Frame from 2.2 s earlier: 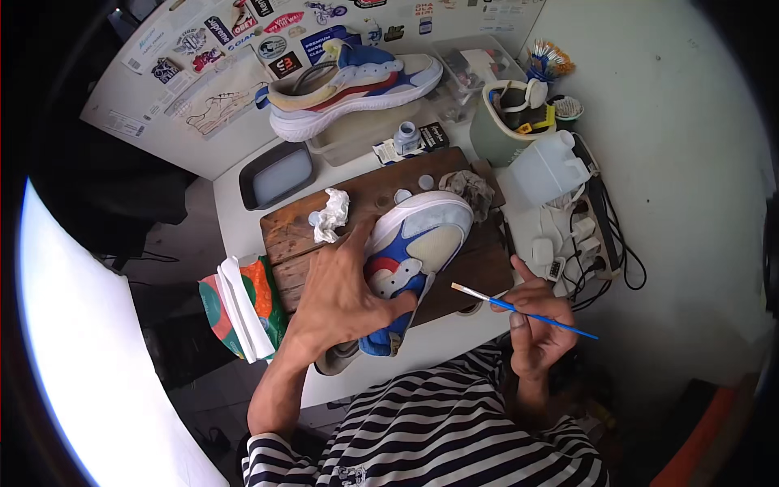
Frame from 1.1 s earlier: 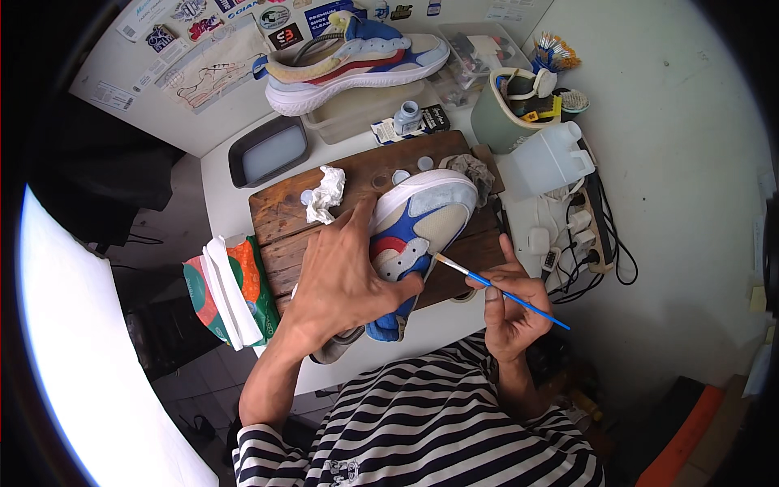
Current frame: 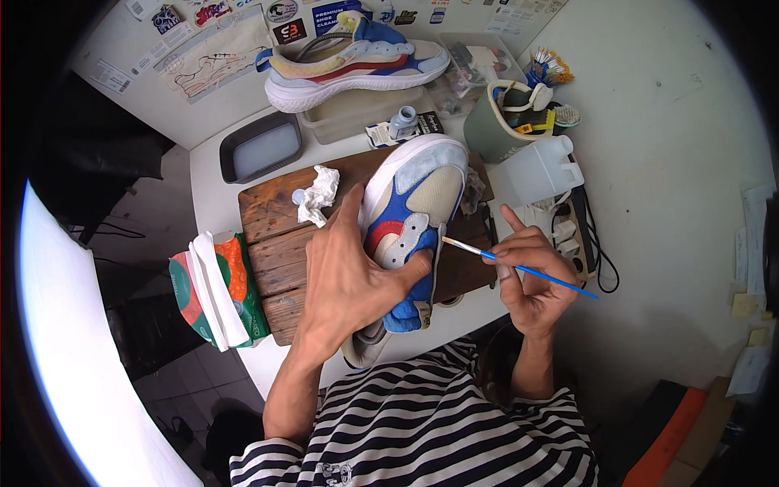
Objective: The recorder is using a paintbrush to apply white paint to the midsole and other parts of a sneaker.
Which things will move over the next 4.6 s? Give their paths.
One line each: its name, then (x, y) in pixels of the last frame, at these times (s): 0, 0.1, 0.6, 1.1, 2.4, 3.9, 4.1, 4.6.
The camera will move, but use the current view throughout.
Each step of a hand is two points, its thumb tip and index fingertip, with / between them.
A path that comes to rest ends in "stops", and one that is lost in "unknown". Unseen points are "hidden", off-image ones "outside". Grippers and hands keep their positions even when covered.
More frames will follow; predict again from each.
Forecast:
blue-handled paintbrush: (520, 267) (519, 266) (519, 267) (520, 272) (509, 283) (505, 288) stops
left hand: (413, 253)/(360, 199) (416, 254)/(364, 196) (417, 254)/(361, 196) (417, 254)/(361, 196) (411, 252)/(365, 193) (403, 250)/(361, 190) (402, 251)/(360, 190) (400, 243)/(358, 189)
right hand: (501, 263)/(503, 257) (501, 262)/(502, 256) (500, 264)/(500, 258) (504, 266)/(504, 262) (492, 279)/(493, 276) (488, 285)/(491, 281) (484, 286)/(486, 282) (488, 290)/(491, 288)

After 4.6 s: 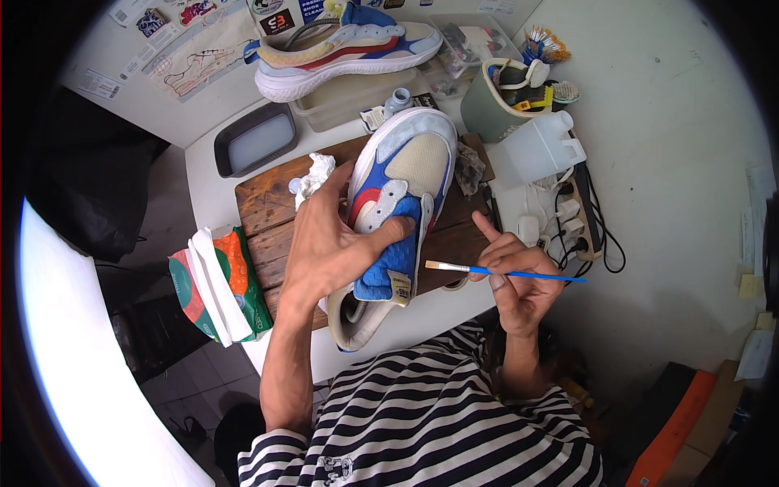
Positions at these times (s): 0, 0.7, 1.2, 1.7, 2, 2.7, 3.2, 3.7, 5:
blue, red and cream sneaker: (394, 215) (389, 214) (386, 213) (382, 211) (378, 210) (388, 223) (394, 227) (384, 243) (385, 242)
blue-handled paintbrush: (505, 273) (495, 272) (494, 277) (491, 284) (489, 287) (510, 313) (528, 303) (537, 313) (525, 319)
left hand: (399, 227)/(354, 175) (396, 226)/(350, 176) (395, 222)/(347, 175) (389, 219)/(342, 177) (385, 218)/(345, 177) (357, 187)/(377, 192) (366, 217)/(383, 197) (401, 302)/(343, 208) (404, 300)/(328, 209)
right hand: (491, 272)/(494, 269) (477, 274)/(479, 269) (476, 278)/(476, 272) (476, 283)/(474, 280) (473, 289)/(472, 285) (495, 316)/(498, 310) (524, 306)/(529, 297) (528, 316)/(542, 303) (511, 332)/(520, 312)

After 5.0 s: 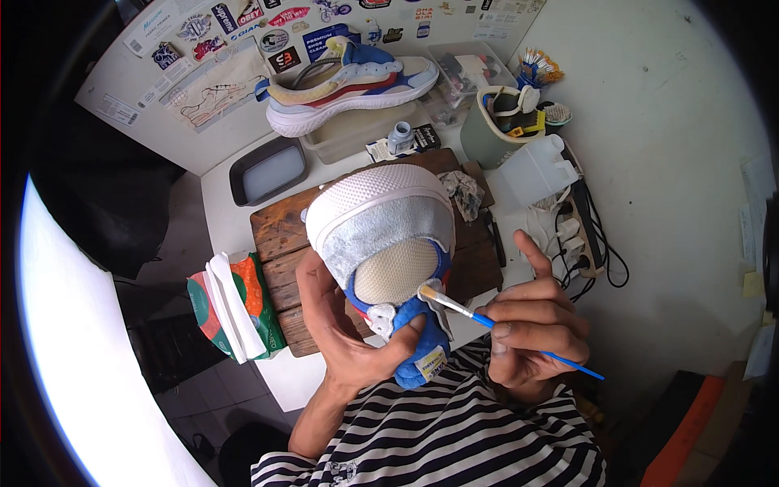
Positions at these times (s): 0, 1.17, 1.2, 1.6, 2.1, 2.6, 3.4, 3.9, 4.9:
blue, red and cream sneaker: (387, 268) (394, 276) (394, 276) (396, 277) (343, 276) (328, 271) (339, 271) (362, 266) (369, 263)
blue-handled paintbrush: (511, 334) (521, 336) (521, 337) (521, 336) (522, 263) (448, 197) (438, 199) (524, 288) (501, 316)
left hand: (405, 320)/(336, 239) (415, 324)/(320, 259) (416, 324)/(320, 259) (417, 324)/(322, 258) (380, 325)/(269, 265) (367, 312)/(263, 272) (380, 314)/(264, 275) (400, 306)/(305, 259) (407, 309)/(308, 261)
right hand: (498, 345)/(506, 327) (505, 344)/(509, 329) (505, 344)/(510, 329) (503, 345)/(506, 330) (506, 256)/(509, 249) (428, 196)/(431, 196) (419, 200)/(424, 196) (515, 280)/(519, 265) (473, 308)/(479, 304)

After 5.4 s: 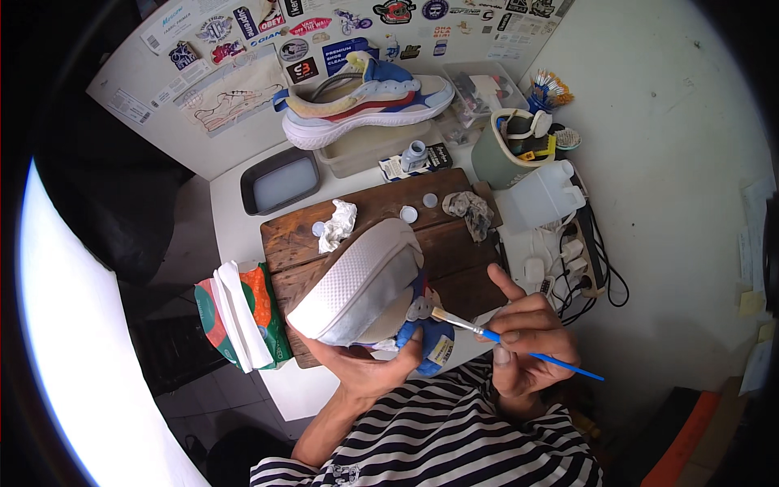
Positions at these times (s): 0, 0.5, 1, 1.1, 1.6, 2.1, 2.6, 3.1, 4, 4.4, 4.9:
blue, red and cream sneaker: (369, 296) (378, 313) (378, 314) (378, 314) (376, 314) (373, 314) (355, 295) (337, 332) (446, 327) (435, 321) (341, 271)
blue-handled paintbrush: (517, 346) (513, 382) (511, 378) (510, 378) (505, 381) (513, 371) (569, 287) (464, 259) (505, 195) (478, 187) (473, 206)
left hand: (414, 336)/(326, 290) (435, 358)/(403, 302) (436, 350)/(376, 287) (433, 355)/(366, 292) (434, 346)/(339, 288) (416, 355)/(366, 299) (344, 334)/(310, 292) (258, 382)/(278, 316) (361, 347)/(407, 271) (388, 340)/(414, 276) (335, 315)/(301, 250)
right hand: (496, 343)/(509, 333) (487, 387)/(505, 374) (485, 375)/(502, 368) (483, 376)/(501, 367) (478, 381)/(494, 369) (487, 372)/(505, 361) (573, 296)/(560, 265) (514, 281)/(462, 243) (500, 284)/(463, 182) (476, 267)/(431, 182) (460, 213)/(448, 206)

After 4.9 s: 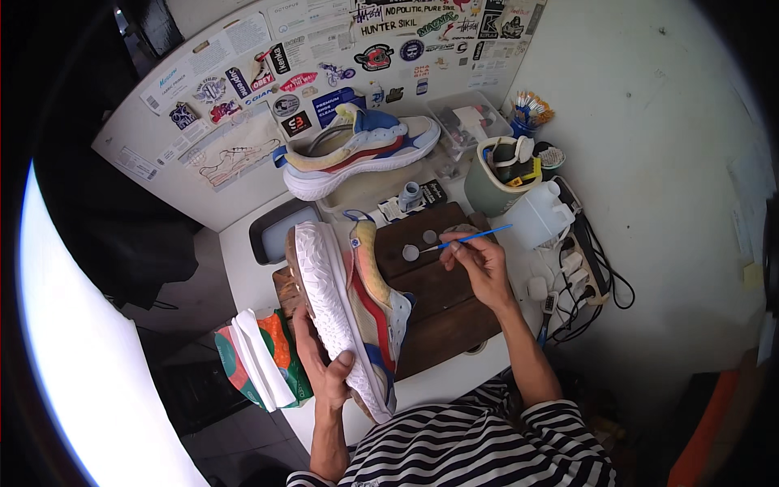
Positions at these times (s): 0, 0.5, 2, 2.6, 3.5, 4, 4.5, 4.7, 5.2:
blue, red and cream sneaker: (351, 314) (337, 311) (379, 290) (391, 294) (395, 290) stops
blue-handled paintbrush: (466, 239) (450, 246) (539, 368) (540, 369) (539, 366) (542, 365) (541, 360) (541, 358) (543, 353)
left hand: (349, 354)/(311, 297) (340, 346)/(294, 304) (316, 284)/(343, 259) (327, 284)/(355, 264) (347, 287)/(359, 261) (344, 280)/(365, 251) (347, 286)/(354, 250) (347, 288)/(350, 251) (354, 291)/(357, 258)
right hand: (455, 247)/(443, 241) (435, 254)/(432, 245) (514, 381)/(527, 364) (515, 379)/(523, 364) (514, 376)/(519, 361) (518, 376)/(525, 360) (513, 367)/(526, 355) (511, 366)/(524, 354) (511, 356)/(525, 347)

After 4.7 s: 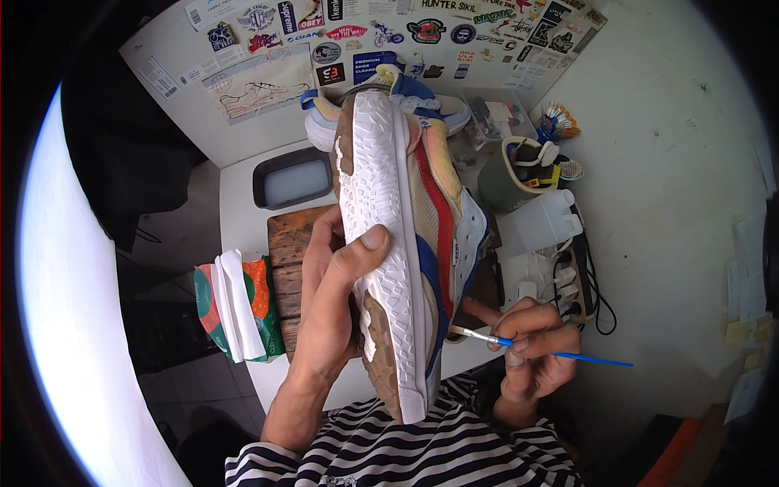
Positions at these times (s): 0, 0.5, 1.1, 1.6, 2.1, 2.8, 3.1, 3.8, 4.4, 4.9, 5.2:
blue, red and cream sneaker: (408, 253) (409, 255) (406, 254) (405, 257) (398, 257) (316, 258) (322, 261) (348, 235) (372, 228) stops
blue-handled paintbrush: (540, 349) (543, 345) (542, 352) (541, 357) (548, 353) (455, 230) (452, 225) (517, 300) (531, 314) (529, 319) (528, 321)
left hand: (364, 235)/(365, 205) (372, 237)/(370, 214) (353, 223)/(370, 211) (354, 223)/(373, 214) (343, 221)/(366, 213) (302, 302)/(272, 253) (316, 301)/(276, 242) (334, 288)/(295, 210) (336, 276)/(316, 198) (331, 281)/(309, 203) (337, 287)/(306, 204)
right hand: (510, 352)/(524, 342) (511, 343)/(527, 336) (514, 354)/(526, 343) (516, 362)/(523, 351) (530, 354)/(534, 350) (438, 232)/(441, 226) (435, 227)/(439, 223) (518, 298)/(509, 291) (507, 319)/(522, 306) unknown

